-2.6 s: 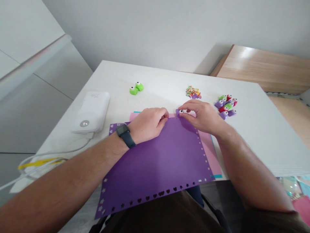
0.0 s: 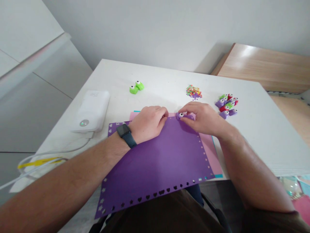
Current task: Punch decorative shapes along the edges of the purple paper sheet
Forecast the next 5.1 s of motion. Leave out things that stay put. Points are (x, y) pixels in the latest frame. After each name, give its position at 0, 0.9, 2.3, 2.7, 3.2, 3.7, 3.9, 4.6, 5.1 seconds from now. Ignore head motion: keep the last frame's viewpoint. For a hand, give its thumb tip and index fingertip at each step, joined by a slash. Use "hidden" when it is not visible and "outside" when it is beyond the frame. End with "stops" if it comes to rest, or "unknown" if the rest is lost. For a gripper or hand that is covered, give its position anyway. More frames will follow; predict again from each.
left hand: (166, 117)/(167, 119) (166, 117)/(167, 118) (172, 124)/(177, 115) (173, 125)/(176, 116) (172, 124)/(177, 116) (172, 124)/(179, 113) (172, 123)/(182, 111) (171, 123)/(183, 114) (171, 123)/(182, 115)
right hand: (184, 117)/(178, 115) (183, 118)/(178, 114) (186, 118)/(179, 119) (185, 119)/(179, 119) (185, 119)/(180, 120) (186, 119)/(180, 120) (186, 120)/(181, 121) stops

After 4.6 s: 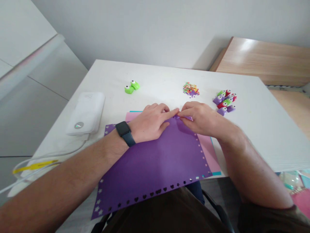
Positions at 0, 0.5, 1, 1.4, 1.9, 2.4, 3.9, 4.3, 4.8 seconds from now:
small purple craft punch: (176, 116) (177, 116) (176, 115) (177, 115) (180, 108) (184, 105) (184, 109) stops
left hand: (168, 122)/(180, 112) (168, 122)/(179, 113) (168, 122)/(178, 112) (168, 123)/(173, 108) (168, 123)/(172, 111) (168, 123)/(172, 119) (170, 125)/(174, 122) stops
right hand: (183, 117)/(178, 120) (182, 118)/(179, 121) (181, 117)/(178, 117) (180, 117)/(174, 113) (181, 110)/(178, 106) (184, 107)/(183, 106) (178, 114)/(177, 117) (188, 98)/(185, 100) (193, 95)/(191, 94)

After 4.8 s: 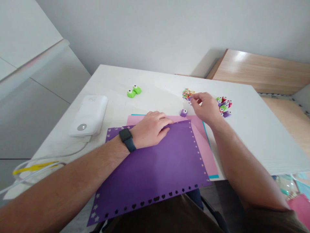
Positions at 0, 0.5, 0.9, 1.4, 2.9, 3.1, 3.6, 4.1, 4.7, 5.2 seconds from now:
small purple craft punch: (184, 113) (185, 112) (181, 116) (181, 117) stops
right hand: (192, 101)/(190, 99) (184, 113)/(182, 110) (183, 117)/(178, 115) (184, 117)/(177, 116) (183, 118)/(176, 118) (184, 118)/(176, 118) (184, 117)/(177, 117) (184, 117)/(177, 117) (184, 118)/(178, 117) (185, 119)/(178, 119)

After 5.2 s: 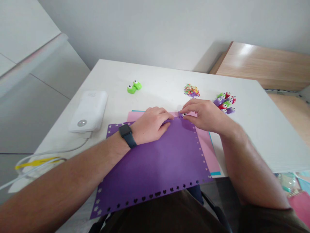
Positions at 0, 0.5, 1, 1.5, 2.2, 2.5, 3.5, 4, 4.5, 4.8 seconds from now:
left hand: (170, 123)/(173, 120) (170, 123)/(173, 120) (170, 123)/(173, 120) (169, 123)/(173, 120) (169, 123)/(172, 120) (169, 123)/(172, 120) (170, 121)/(174, 112) (165, 127)/(169, 117) (165, 124)/(166, 119) (163, 118)/(165, 119)
right hand: (186, 115)/(180, 115) (186, 117)/(180, 116) (186, 117)/(180, 116) (186, 117)/(180, 115) (188, 115)/(185, 118) (187, 115)/(186, 120) stops

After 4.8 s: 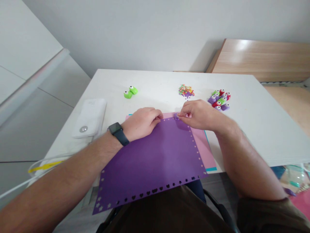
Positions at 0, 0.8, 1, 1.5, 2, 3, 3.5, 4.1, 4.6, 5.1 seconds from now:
small purple craft punch: (177, 117) (177, 117) (177, 117) (177, 117) (177, 117) (178, 118) (178, 117) (178, 113) (183, 105) (182, 106)
left hand: (159, 119)/(161, 120) (158, 119)/(162, 119) (159, 119)/(162, 118) (159, 119)/(162, 118) (162, 116)/(166, 112) (168, 123)/(180, 119) (170, 122)/(179, 114) (169, 123)/(173, 115) (169, 122)/(172, 120) (169, 122)/(170, 123)
right hand: (182, 117)/(180, 120) (182, 117)/(180, 120) (182, 117)/(180, 121) (182, 117)/(180, 120) (182, 116)/(180, 120) (183, 118)/(183, 125) (183, 116)/(181, 121) (179, 117)/(175, 114) (182, 109)/(181, 107) (181, 109)/(179, 105)

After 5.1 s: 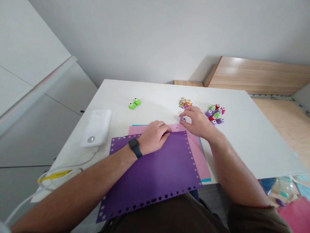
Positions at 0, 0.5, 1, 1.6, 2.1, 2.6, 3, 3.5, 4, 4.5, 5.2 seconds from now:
right hand: (181, 122)/(179, 118) (178, 127)/(177, 128) (179, 125)/(178, 126) stops

